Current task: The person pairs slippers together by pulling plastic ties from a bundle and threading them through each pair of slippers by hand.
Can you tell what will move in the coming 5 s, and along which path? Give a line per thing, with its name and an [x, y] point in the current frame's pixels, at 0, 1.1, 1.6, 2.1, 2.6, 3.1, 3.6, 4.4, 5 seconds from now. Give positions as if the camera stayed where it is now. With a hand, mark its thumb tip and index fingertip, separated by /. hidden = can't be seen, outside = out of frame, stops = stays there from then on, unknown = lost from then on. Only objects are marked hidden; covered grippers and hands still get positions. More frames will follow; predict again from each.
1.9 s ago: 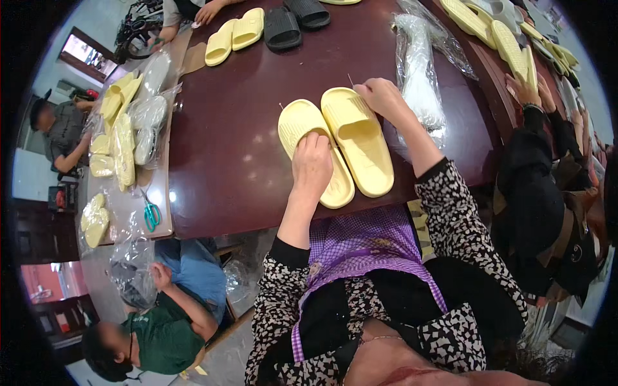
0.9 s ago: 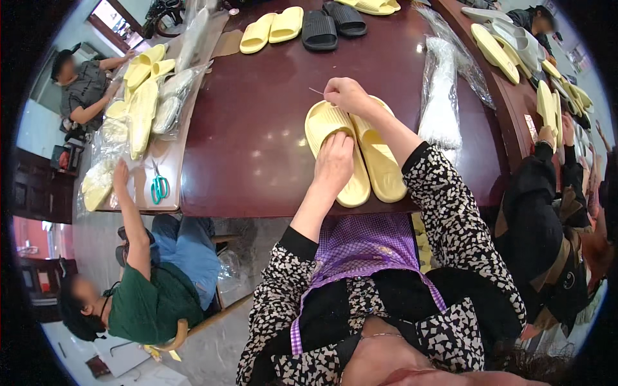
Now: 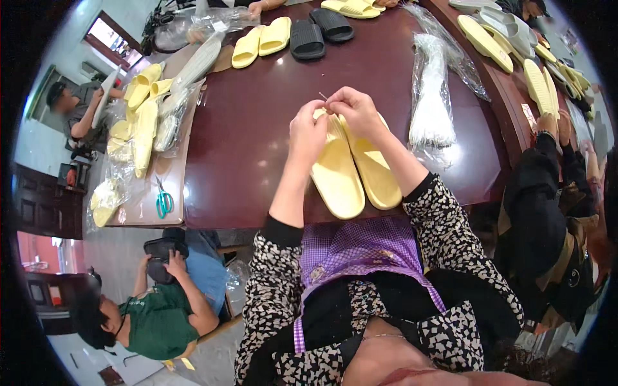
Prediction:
yellow slipper: [335, 168] [342, 174] [342, 174] [342, 174] [342, 174] [339, 160] [342, 157] [507, 84] hidden
yellow slipper: [375, 162] [375, 162] [375, 162] [375, 162] [375, 162] [376, 145] [378, 141] [524, 84] hidden
clear plastic tie: [323, 98] [338, 114] [339, 114] [343, 118] [344, 116] [329, 106] hidden hidden hidden
left hand: [322, 112]/[322, 106] [329, 114]/[334, 113] [332, 115]/[336, 115] [337, 118]/[341, 117] [341, 120]/[345, 119] [311, 105]/[315, 105] [297, 106]/[298, 102] [296, 111]/[297, 107] [301, 108]/[302, 106]
right hand: [333, 104]/[331, 104] [346, 119]/[345, 117] [347, 117]/[346, 117] [351, 118]/[351, 117] [349, 118]/[348, 115] [362, 156]/[369, 155] [358, 140]/[366, 141] [523, 55]/[527, 60] [429, 148]/[428, 143]

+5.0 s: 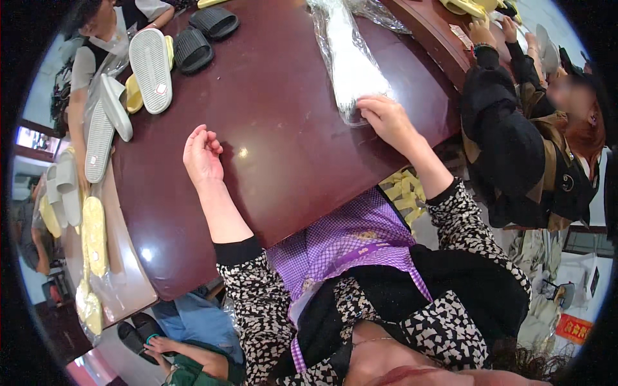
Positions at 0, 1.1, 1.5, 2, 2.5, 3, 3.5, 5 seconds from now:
bagged bundle of white plastic ties: [350, 58] [354, 60] [345, 59] [327, 44] [314, 37] stops
clear plastic tie: hidden hidden hidden hidden [330, 115] [328, 126] [317, 135] [197, 234]
left hand: [203, 130]/[203, 126] [206, 129]/[207, 124] [201, 124]/[203, 120] [344, 126]/[342, 90] [319, 90]/[312, 62] [321, 112]/[321, 103] [317, 112]/[318, 105] [197, 225]/[197, 223]
right hand: [365, 111]/[361, 106] [362, 97]/[364, 94] [369, 104]/[368, 100] [359, 106]/[357, 98] [354, 147]/[352, 142] [341, 157]/[340, 150] [332, 156]/[331, 146] [333, 77]/[318, 54]

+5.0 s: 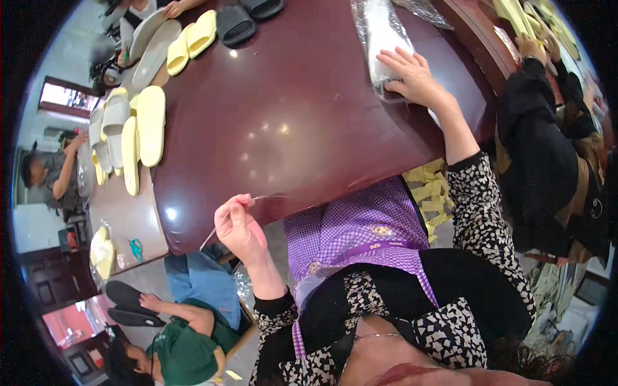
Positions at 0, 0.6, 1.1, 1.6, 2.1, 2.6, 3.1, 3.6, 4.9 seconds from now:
bagged bundle of white plastic ties: [384, 41] [408, 32] stops
clear plastic tie: [232, 214] [206, 165] [272, 68] [267, 80] [280, 83] [310, 73] [304, 82] [266, 84] [234, 85]
clear plastic tie: hidden hidden [272, 49] [253, 69] [263, 63] [311, 59] [308, 74] [325, 72] [347, 17]
left hand: [233, 206]/[233, 204] [222, 149]/[226, 145] [283, 86]/[285, 85] [284, 94]/[288, 95] [292, 99]/[294, 97] [319, 109]/[321, 109] [309, 102]/[311, 105] [281, 98]/[282, 99] [248, 101]/[250, 100]
right hand: [391, 82]/[380, 55] [293, 154]/[283, 154] [294, 96]/[296, 101] [304, 110]/[307, 114] [306, 94]/[305, 97] [316, 79]/[315, 82] [314, 88]/[315, 92] [336, 62]/[336, 66] [421, 24]/[418, 23]

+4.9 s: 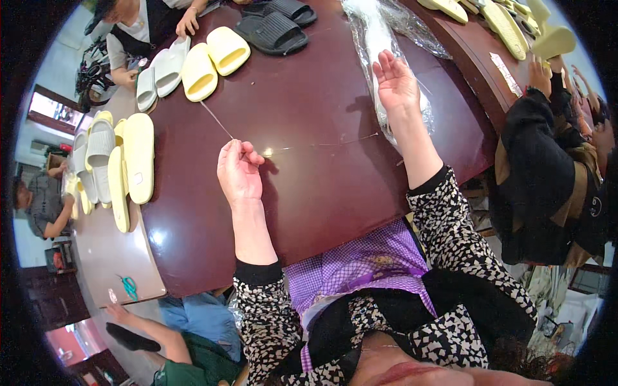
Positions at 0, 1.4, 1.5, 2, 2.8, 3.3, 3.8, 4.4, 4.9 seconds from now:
clear plastic tie: [222, 125] [291, 98] [301, 86] [298, 98] [337, 68] [329, 89] [328, 106] [341, 135] [354, 235]
yellow slipper: [199, 71] [195, 71] [197, 73] [202, 89] [259, 167] [274, 163] stops
yellow slipper: [228, 50] [228, 50] [228, 50] [225, 61] [312, 156] [325, 151] stops
left hand: [236, 141]/[238, 141] [230, 68]/[226, 68] [210, 62]/[203, 58] [214, 60]/[204, 60] [263, 155]/[273, 145] [285, 170]/[288, 161] [323, 175]/[330, 171] [324, 221]/[322, 216] [334, 243]/[335, 240]
right hand: [396, 58]/[394, 57] [311, 116]/[305, 120] [314, 115]/[309, 120] [318, 121]/[313, 127] [339, 76]/[331, 76] [334, 102]/[327, 104] [330, 138]/[324, 136] [344, 148]/[345, 153] [357, 198]/[360, 201]

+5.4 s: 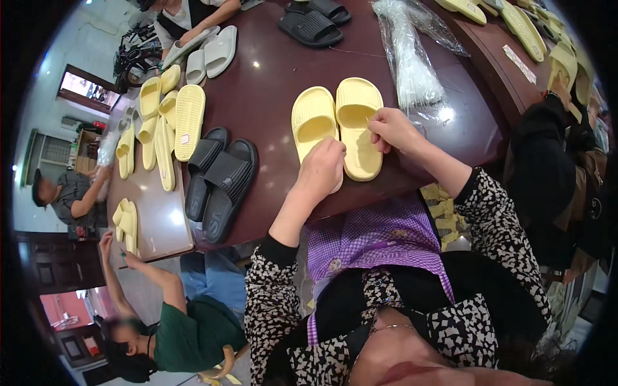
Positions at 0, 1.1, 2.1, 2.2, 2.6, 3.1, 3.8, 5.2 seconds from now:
clear plastic tie: [359, 140] [354, 85] [362, 68] [362, 68] [364, 67] [359, 71] [340, 71] [302, 93]
yellow slipper: [316, 135] [316, 135] [316, 135] [316, 135] [316, 135] [316, 135] [321, 140] [330, 167]
left hand: [342, 155]/[341, 152] [352, 145]/[354, 143] [341, 154]/[343, 148] [348, 158]/[350, 152] [354, 175]/[357, 169] [345, 166]/[344, 161] [331, 131]/[331, 125] [302, 111]/[306, 108]
right hand: [371, 128]/[371, 134] [356, 80]/[369, 79] [362, 75]/[363, 68] [362, 76]/[362, 68] [362, 74]/[362, 68] [360, 77]/[360, 73] [346, 76]/[346, 74] [307, 98]/[306, 95]

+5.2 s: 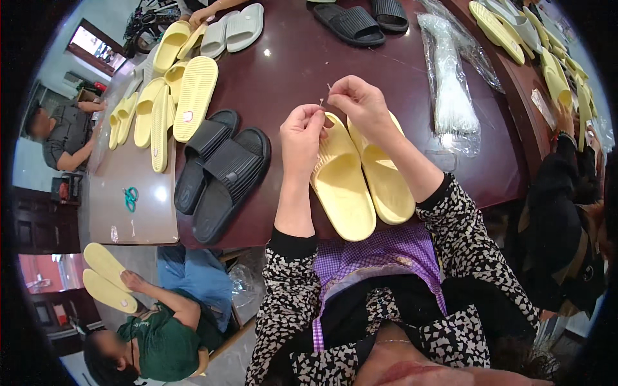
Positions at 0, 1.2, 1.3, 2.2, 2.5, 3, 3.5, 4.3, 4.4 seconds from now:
clear plastic tie: [326, 94] [321, 109] [321, 110] [325, 112] [325, 104] [322, 95] hidden hidden hidden
yellow slipper: [341, 178] [341, 178] [341, 178] [341, 178] [341, 178] [340, 170] [445, 87] [507, 100] [535, 89]
yellow slipper: [384, 170] [384, 170] [384, 170] [384, 170] [384, 170] [381, 155] [426, 109] [525, 87] [556, 90]
left hand: [322, 112]/[326, 110] [311, 112]/[317, 113] [311, 112]/[316, 113] [322, 114]/[324, 116] [318, 106]/[322, 109] [301, 102]/[303, 101] [284, 107]/[284, 101] [288, 114]/[289, 109] [290, 114]/[291, 110]
right hand: [332, 100]/[331, 97] [333, 113]/[331, 112] [333, 113]/[331, 112] [334, 110]/[334, 112] [338, 104]/[340, 104] [357, 154]/[367, 150] [478, 80]/[461, 83] [516, 77]/[513, 81] [556, 66]/[545, 58]

